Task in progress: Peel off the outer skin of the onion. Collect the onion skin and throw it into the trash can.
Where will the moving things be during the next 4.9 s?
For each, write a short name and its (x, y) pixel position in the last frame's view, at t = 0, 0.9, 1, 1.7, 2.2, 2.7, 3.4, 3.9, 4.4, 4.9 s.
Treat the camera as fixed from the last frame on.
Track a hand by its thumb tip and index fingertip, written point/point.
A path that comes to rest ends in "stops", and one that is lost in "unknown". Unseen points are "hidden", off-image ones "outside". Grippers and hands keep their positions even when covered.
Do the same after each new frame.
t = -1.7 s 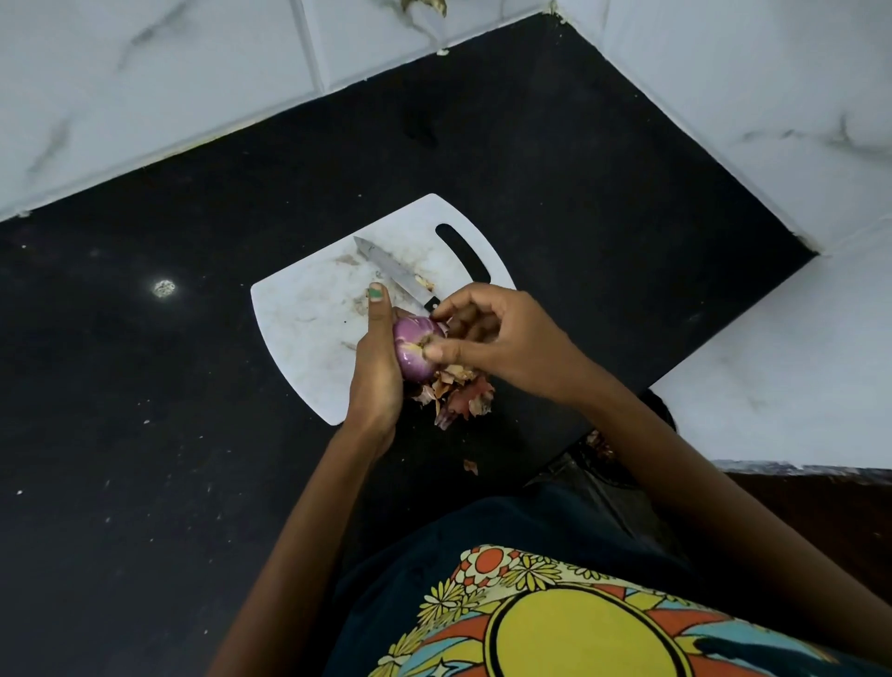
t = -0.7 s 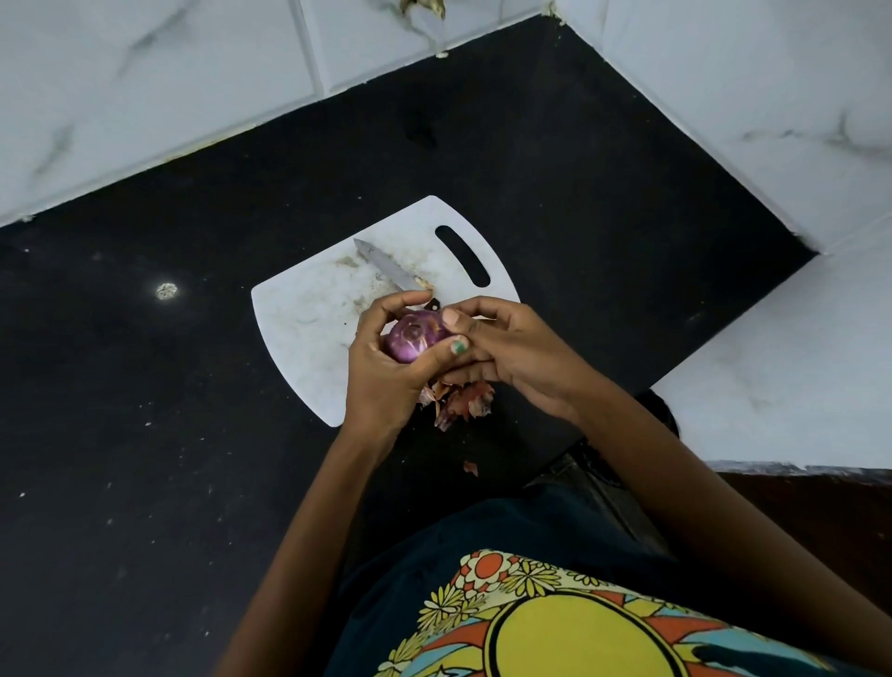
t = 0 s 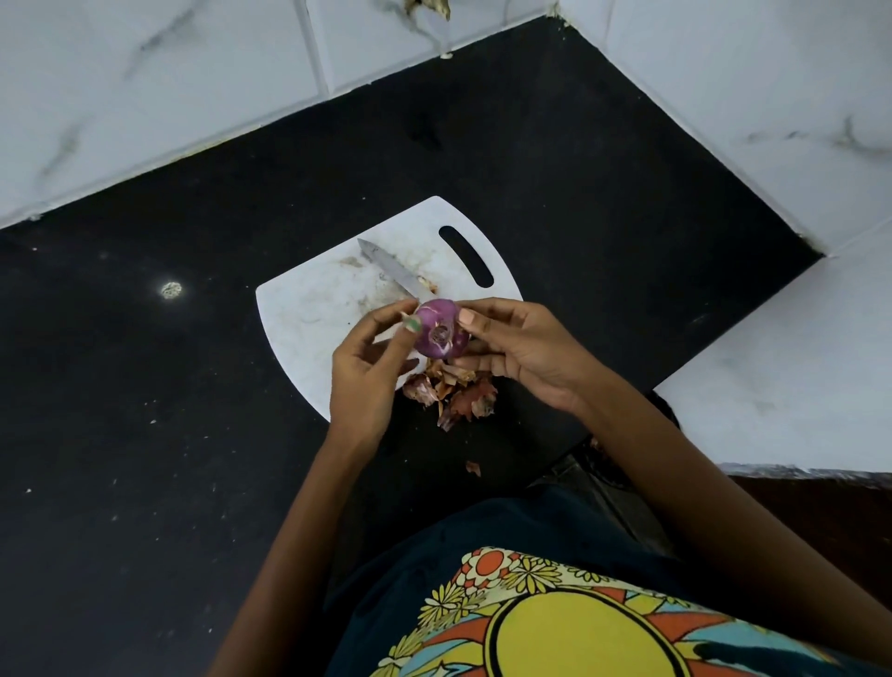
red onion: (440, 328) (434, 325) (428, 324) (352, 300) stops
black-handled knife: (415, 286) (415, 286) (415, 286) (415, 286) (415, 286) (413, 289) (447, 257) (468, 248) (458, 249) (450, 253)
pile of onion skins: (454, 394) (454, 394) (454, 394) (454, 394) (454, 394) (454, 394) (465, 385) (476, 388) (490, 407) (484, 413)
left hand: (412, 321)/(421, 307) (447, 353)/(417, 301) (443, 354)/(409, 296) (367, 318)/(331, 287) (364, 322)/(321, 288) (393, 343)/(386, 317) (439, 290)/(407, 246) (472, 333)/(464, 290) (505, 381)/(495, 339) (490, 360)/(484, 329)
right hand: (458, 322)/(446, 314) (445, 328)/(443, 286) (439, 326)/(436, 287) (386, 309)/(358, 271) (432, 274)/(411, 251) (435, 322)/(438, 295) (463, 288)/(464, 270) (479, 257)/(479, 253) (470, 269)/(470, 253) (467, 273)/(464, 257)

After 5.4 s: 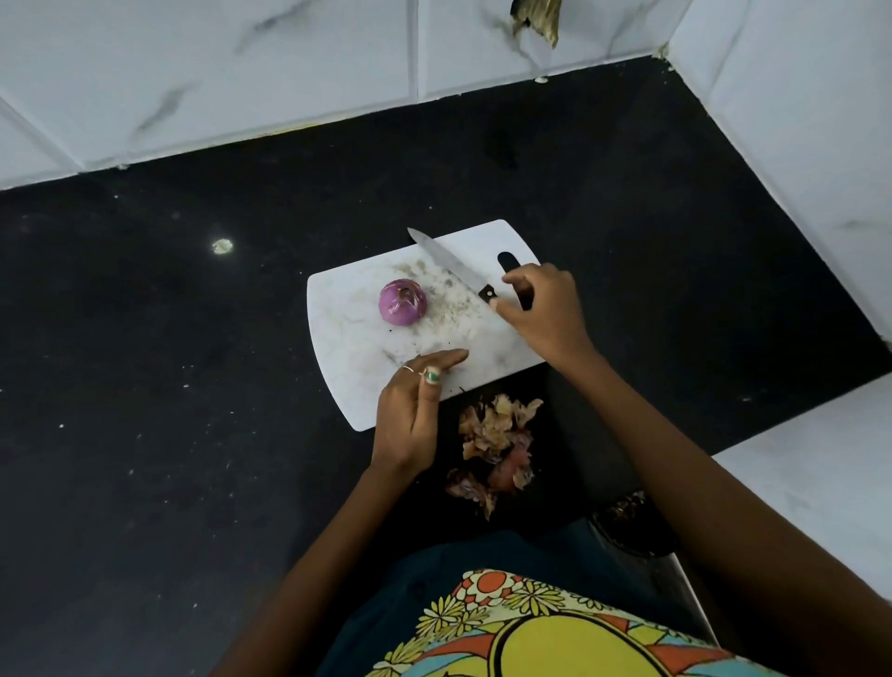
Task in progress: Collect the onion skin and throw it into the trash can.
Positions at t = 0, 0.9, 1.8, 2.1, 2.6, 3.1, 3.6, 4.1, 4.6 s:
pile of onion skins: (499, 441) hidden (508, 375) (586, 380) (884, 568) outside (668, 507) hidden hidden
left hand: (428, 357)/(462, 350) (524, 409)/(519, 371) (431, 332)/(509, 316) (513, 323)/(598, 314) (843, 468)/outside outside (669, 463)/(686, 484) (656, 467)/(655, 485) (717, 475)/(709, 501)
right hand: (495, 299)/(504, 285) (539, 400)/(525, 374) (563, 364)/(523, 334) (647, 367)/(609, 331) outside outside (705, 522)/(694, 498) (650, 487)/(639, 476) (699, 506)/(681, 498)

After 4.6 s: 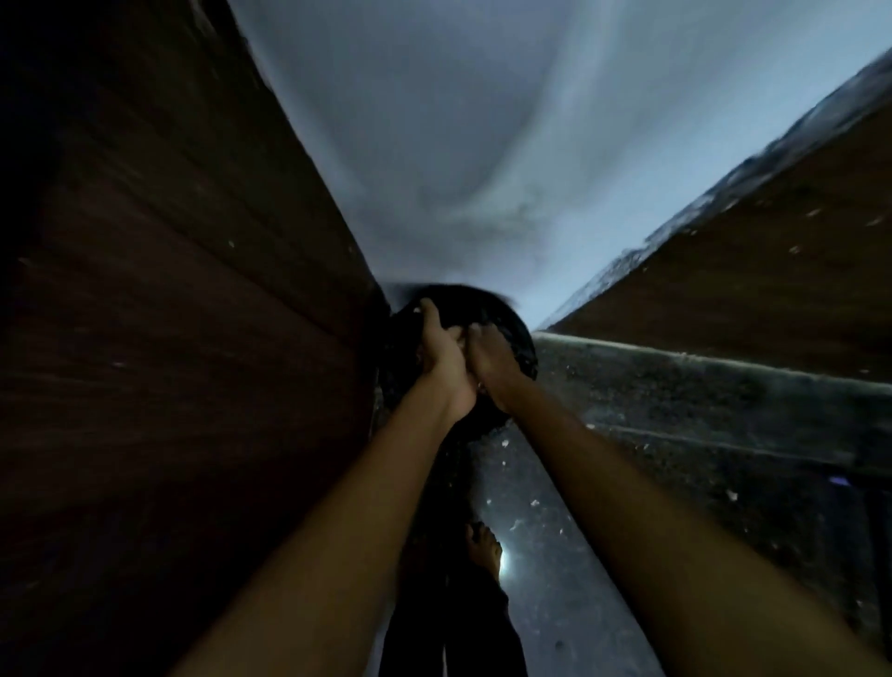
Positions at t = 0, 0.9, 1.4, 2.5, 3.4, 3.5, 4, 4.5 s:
left hand: (427, 295)/(473, 316) (429, 320)/(459, 319) (472, 191)/(515, 194) unknown
right hand: (470, 334)/(451, 348) (475, 322)/(474, 316) (508, 233)/(478, 196) unknown

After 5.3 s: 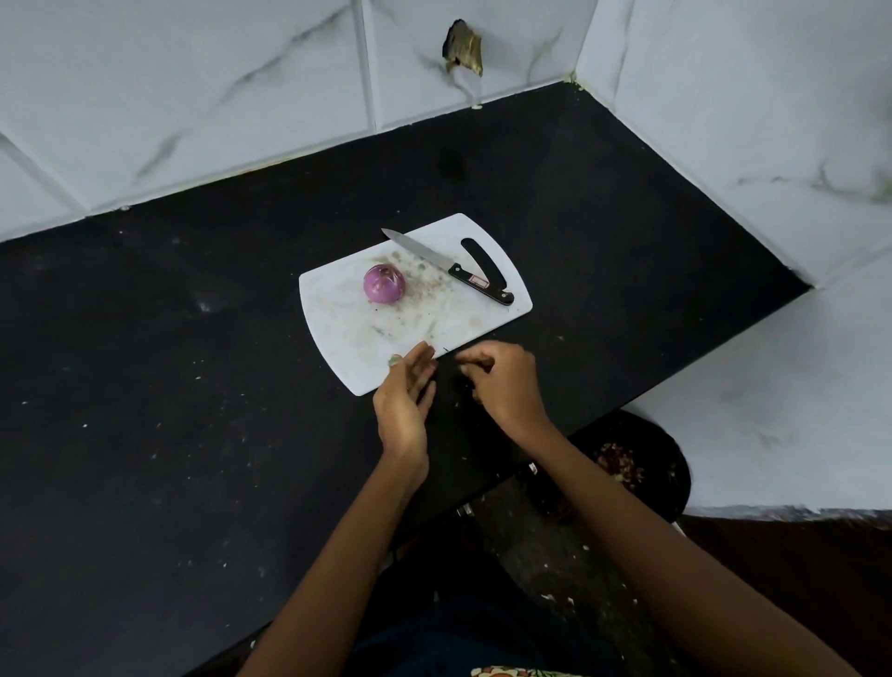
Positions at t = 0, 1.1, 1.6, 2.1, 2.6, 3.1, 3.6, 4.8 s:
pink scrap of onion skin: hidden (408, 388) (418, 384) (428, 376) (606, 361) hidden hidden hidden
left hand: (393, 357)/(430, 346) (401, 352)/(429, 335) (411, 354)/(442, 336) (405, 348)/(449, 328) (571, 301)/(635, 318) (733, 407)/(754, 438) (682, 416)/(679, 446) (679, 417)/(666, 425)
right hand: (469, 364)/(458, 355) (459, 429)/(459, 439) (453, 351)/(454, 342) (455, 336)/(441, 328) (637, 347)/(632, 316) (758, 457)/(751, 440) (671, 453)/(660, 449) (669, 464)/(667, 461)

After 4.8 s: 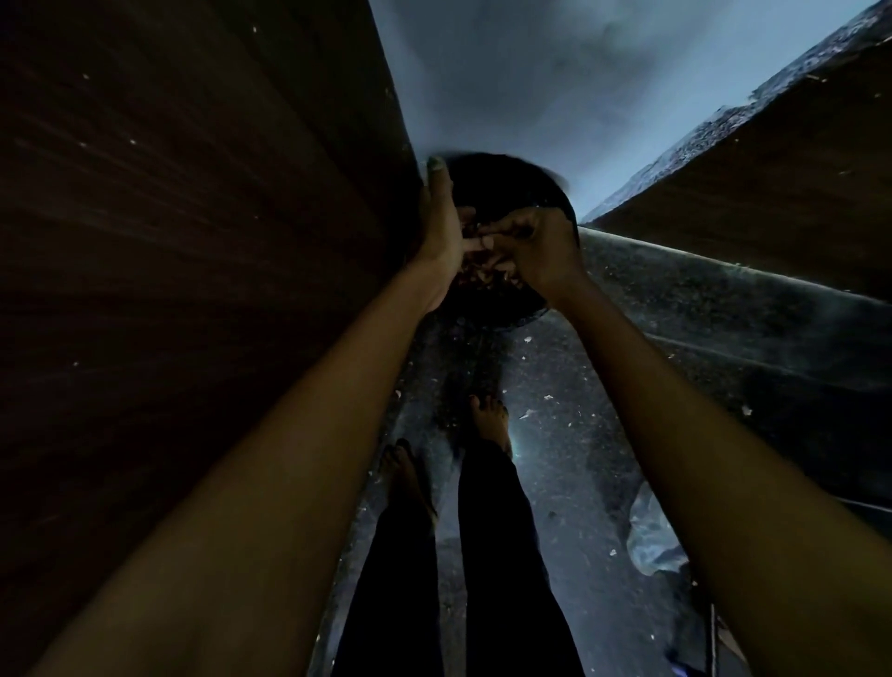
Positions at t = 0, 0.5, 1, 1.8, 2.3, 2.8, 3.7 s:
left hand: (433, 161)/(446, 180) (455, 185)/(478, 211) (356, 137)/(324, 117) unknown
right hand: (492, 241)/(489, 238) (512, 222)/(523, 228) (495, 132)/(512, 71) unknown

